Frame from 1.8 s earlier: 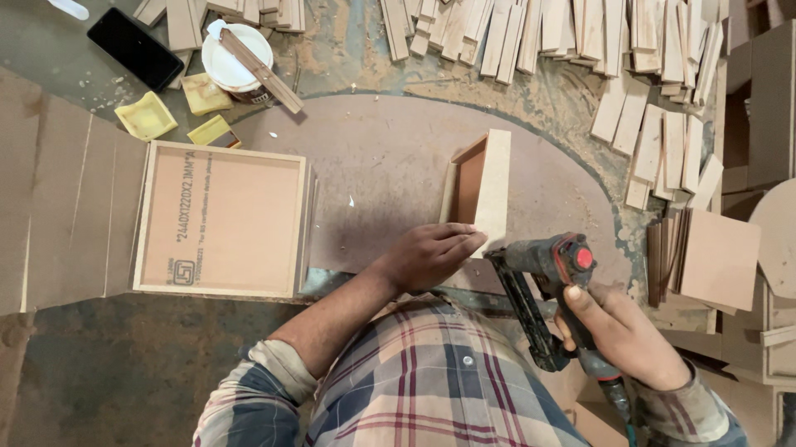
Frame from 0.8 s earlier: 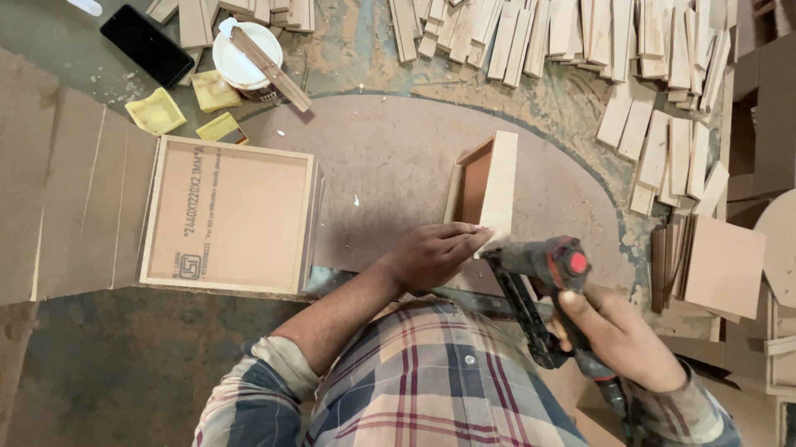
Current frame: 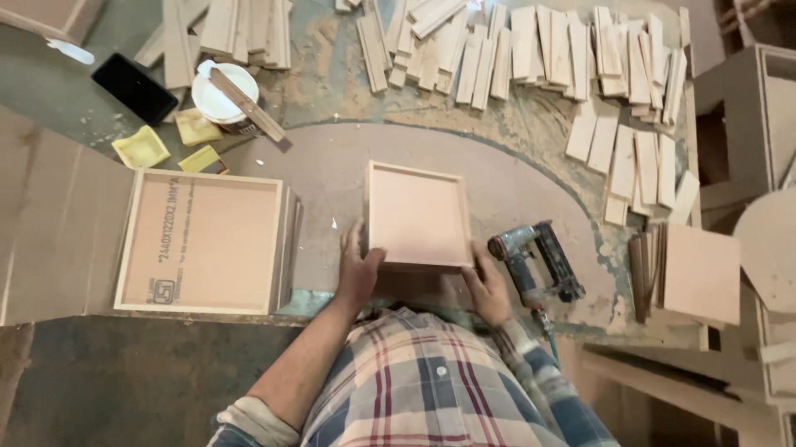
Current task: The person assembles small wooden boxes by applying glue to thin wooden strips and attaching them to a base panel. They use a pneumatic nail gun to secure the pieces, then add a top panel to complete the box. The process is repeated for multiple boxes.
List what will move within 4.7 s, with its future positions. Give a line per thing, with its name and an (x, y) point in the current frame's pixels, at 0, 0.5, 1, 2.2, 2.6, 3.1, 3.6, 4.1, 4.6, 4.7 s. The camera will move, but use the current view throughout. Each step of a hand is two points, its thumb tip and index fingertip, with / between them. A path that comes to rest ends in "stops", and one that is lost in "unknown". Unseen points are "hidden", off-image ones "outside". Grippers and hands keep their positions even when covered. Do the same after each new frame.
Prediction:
small wooden box: (418, 216) (431, 206) (433, 207) (433, 214) (431, 211) (426, 207) stops
pneumatic nail gun: (535, 261) (535, 261) (535, 261) (540, 264) (528, 296) (531, 291) (520, 292) (513, 292) stops
left hand: (381, 251)/(367, 221) (433, 270)/(426, 226) (443, 273)/(439, 258) (450, 278)/(440, 265) (446, 271)/(440, 265) (449, 268)/(444, 259) (449, 269)/(444, 259) (438, 272)/(442, 261) stops
right hand: (464, 268)/(470, 242) (452, 273)/(450, 250) (462, 270)/(446, 249) (512, 280)/(539, 252) (527, 277)/(533, 302) (548, 285)/(554, 323) (538, 284)/(547, 323) stops

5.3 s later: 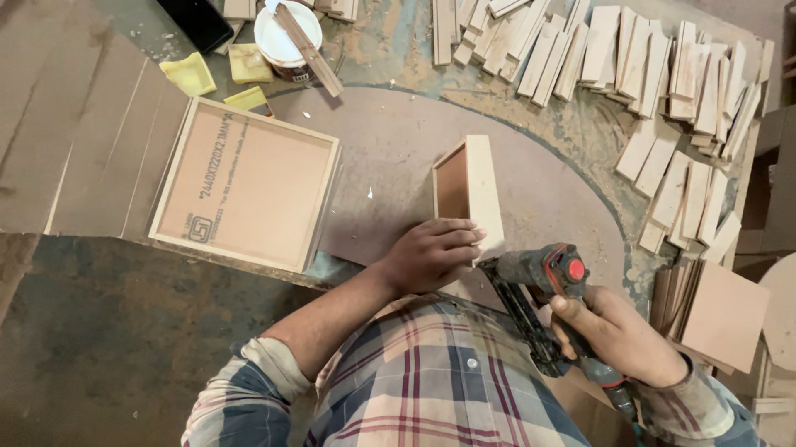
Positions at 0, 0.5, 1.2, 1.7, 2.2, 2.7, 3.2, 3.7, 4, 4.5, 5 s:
small wooden box: (469, 195) (470, 195) (467, 198) (467, 199) (474, 187) (480, 181) (480, 178) (469, 184) (464, 190) (463, 194) (477, 174)
pneumatic nail gun: (547, 299) (544, 298) (588, 283) (575, 283) (559, 281) stops
left hand: (466, 261)/(475, 253) (467, 264)/(478, 252) (456, 267)/(459, 252) (450, 220)/(465, 164) (467, 215)/(503, 201) (467, 251)/(476, 225) (468, 249)/(476, 230) (437, 243)/(439, 228) (433, 241)/(430, 240) (429, 245)/(431, 243) (459, 240)/(466, 211)
right hand: (556, 297)/(566, 337) (549, 294)/(568, 337) (588, 277)/(592, 301) (548, 288)/(579, 266) (457, 257)/(461, 235) (483, 253)/(496, 225) (483, 248)/(493, 223) (456, 247)/(460, 233) (448, 246)/(453, 245) (453, 255)/(450, 248) (480, 255)/(493, 231)

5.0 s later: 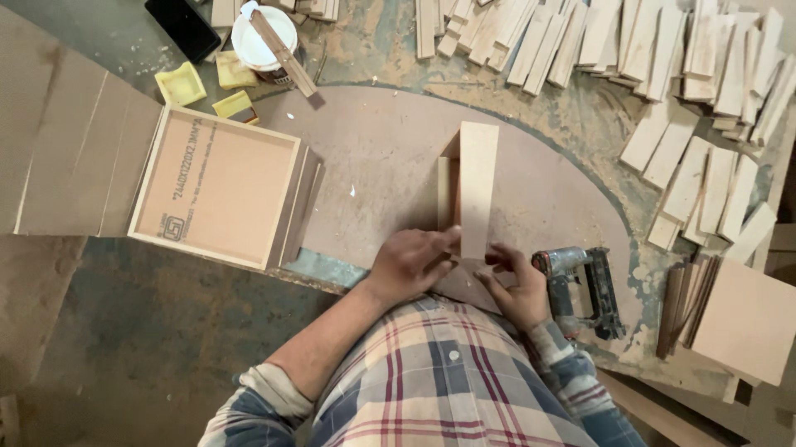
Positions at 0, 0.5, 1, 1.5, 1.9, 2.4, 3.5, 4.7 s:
small wooden box: (469, 190) (467, 194) (463, 203) (464, 199) (465, 205) (459, 205) (458, 202) (409, 196)
pneumatic nail gun: (578, 288) (578, 288) (570, 292) (542, 319) (569, 331) (528, 315) (535, 318) (533, 284)
left hand: (448, 263)/(453, 233) (451, 265)/(458, 257) (452, 272)/(455, 264) (453, 272)/(455, 266) (459, 275)/(462, 267) (458, 272)/(470, 247) (455, 276)/(471, 244) (419, 249)/(377, 190)
right hand: (477, 274)/(492, 247) (476, 266)/(478, 256) (536, 294)/(578, 272) (556, 301)/(551, 323) (587, 327)/(573, 361) (539, 310)/(546, 352) (546, 316)/(551, 352) (525, 289)/(559, 284)

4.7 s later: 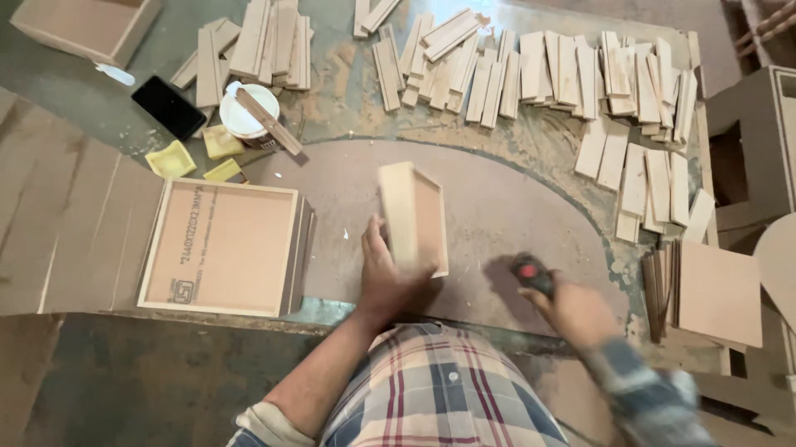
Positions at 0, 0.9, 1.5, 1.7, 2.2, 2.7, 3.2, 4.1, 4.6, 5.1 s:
small wooden box: (413, 220) (427, 206) (429, 211) (421, 208) (440, 193) (445, 188) (449, 207) (448, 200) stops
pneumatic nail gun: (532, 283) (543, 274) (543, 274) (543, 274) (543, 274) (543, 274) (543, 274) (531, 299) (515, 272) (521, 274)
left hand: (428, 265)/(384, 219) (422, 272)/(415, 230) (437, 275)/(439, 264) (430, 271)/(432, 261) (449, 262)/(450, 250) (442, 266)/(444, 259) (443, 272)/(445, 266) (443, 263)/(451, 252) (444, 261)/(453, 249) (446, 263)/(455, 244)
right hand: (526, 291)/(554, 284) (448, 271)/(458, 254) (452, 269)/(452, 255) (446, 263)/(445, 252) (465, 232)/(466, 204) (448, 204)/(453, 172) (487, 278)/(507, 238) (538, 285)/(533, 313) (527, 265)/(538, 307) (533, 269)/(547, 309)

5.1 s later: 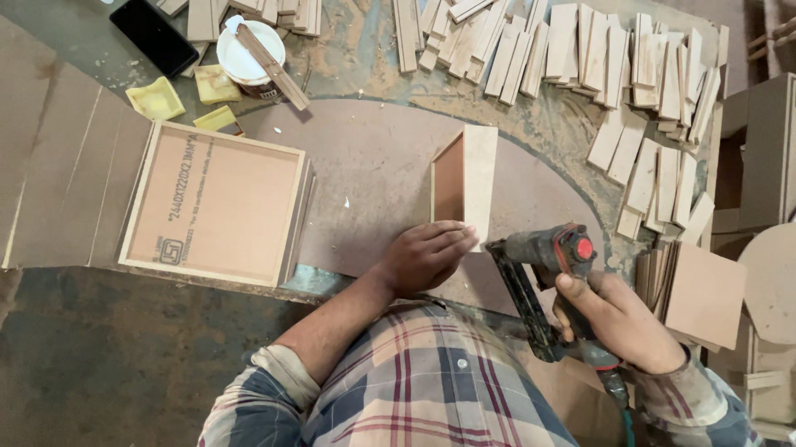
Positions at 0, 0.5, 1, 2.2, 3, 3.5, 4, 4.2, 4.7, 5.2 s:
small wooden box: (465, 185) (467, 184) (468, 183) (468, 211) (315, 204) (192, 197) (187, 188) (188, 182) (186, 180) (112, 188)
pneumatic nail gun: (550, 283) (538, 282) (533, 281) (524, 257) stops
left hand: (460, 255)/(473, 237) (458, 255)/(471, 223) (457, 257)/(471, 220) (415, 278)/(410, 222) (182, 267)/(180, 244) (114, 292)/(70, 268) (181, 292)/(187, 275) (185, 283)/(191, 270) (190, 275)/(198, 269) (166, 293)/(161, 268)
right hand: (557, 275)/(564, 317) (550, 273)/(558, 316) (545, 273)/(554, 315) (502, 255)/(504, 229) (365, 229)/(359, 195) (289, 206)/(292, 214) (384, 257)/(380, 260) (432, 266)/(425, 268) (447, 285)/(440, 285) (490, 296)/(491, 290)

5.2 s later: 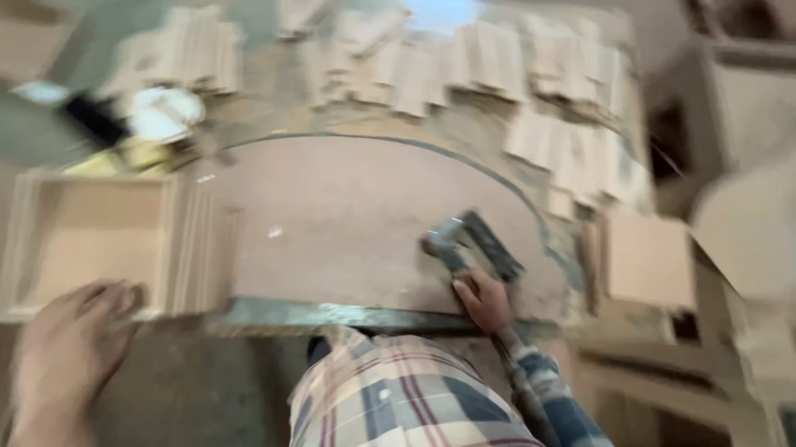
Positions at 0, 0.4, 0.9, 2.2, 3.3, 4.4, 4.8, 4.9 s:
small wooden box: (93, 242) (144, 232) stops
thin wooden strip: hidden hidden hidden (523, 181) (440, 244) (395, 239) stops
thin wooden strip: hidden hidden hidden (352, 94) (353, 245) (387, 244) stops
left hand: (139, 320)/(131, 299) (336, 298)/(345, 289) (380, 323)/(392, 317) (368, 109)/(367, 105) (354, 289)/(353, 265) (372, 264)/(386, 232) (378, 253)/(379, 229) (377, 253)/(378, 230)
right hand: (460, 282)/(462, 277) (604, 272)/(646, 262) (566, 235)/(595, 216) (536, 172)/(506, 176) (438, 253)/(429, 247) (388, 263)/(389, 223) (383, 255)/(383, 216) (384, 253)/(382, 215)

